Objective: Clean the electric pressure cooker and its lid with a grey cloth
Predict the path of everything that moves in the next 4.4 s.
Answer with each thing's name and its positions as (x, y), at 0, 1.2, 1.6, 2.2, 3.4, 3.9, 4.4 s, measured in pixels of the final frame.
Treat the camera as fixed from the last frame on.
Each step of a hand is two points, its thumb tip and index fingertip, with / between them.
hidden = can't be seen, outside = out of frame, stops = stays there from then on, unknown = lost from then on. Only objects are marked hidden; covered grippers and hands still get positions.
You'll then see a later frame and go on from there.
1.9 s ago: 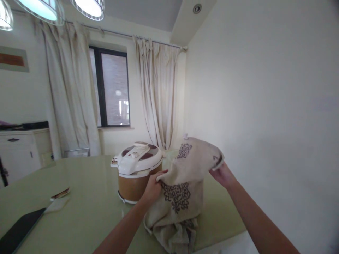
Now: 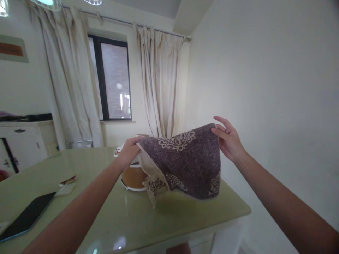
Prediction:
grey patterned cloth: (181, 164) (198, 155) (198, 151) (184, 153) (196, 162) (195, 144) (190, 189)
right hand: (211, 129)/(214, 118) (225, 115)/(229, 102) (225, 110)/(227, 96) (217, 116)/(213, 112) (225, 127)/(230, 122) (228, 134)/(229, 133) (213, 171)/(213, 171)

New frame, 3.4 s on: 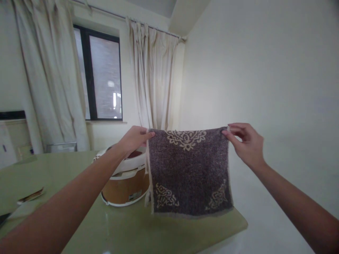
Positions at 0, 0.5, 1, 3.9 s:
grey patterned cloth: (189, 171) (188, 150) (182, 202) (152, 146)
right hand: (222, 132)/(227, 126) (225, 140)/(226, 138) (208, 180)/(207, 179) (151, 148)/(151, 143)

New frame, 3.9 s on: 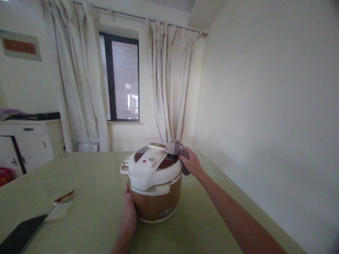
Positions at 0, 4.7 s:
grey patterned cloth: (179, 153) (148, 197)
right hand: (179, 156)/(176, 149) (144, 217)/(145, 192)

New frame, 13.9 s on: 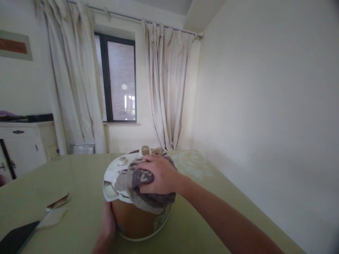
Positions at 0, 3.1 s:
grey patterned cloth: (142, 186) (131, 170)
right hand: (135, 193)/(132, 174) (118, 160)/(120, 154)

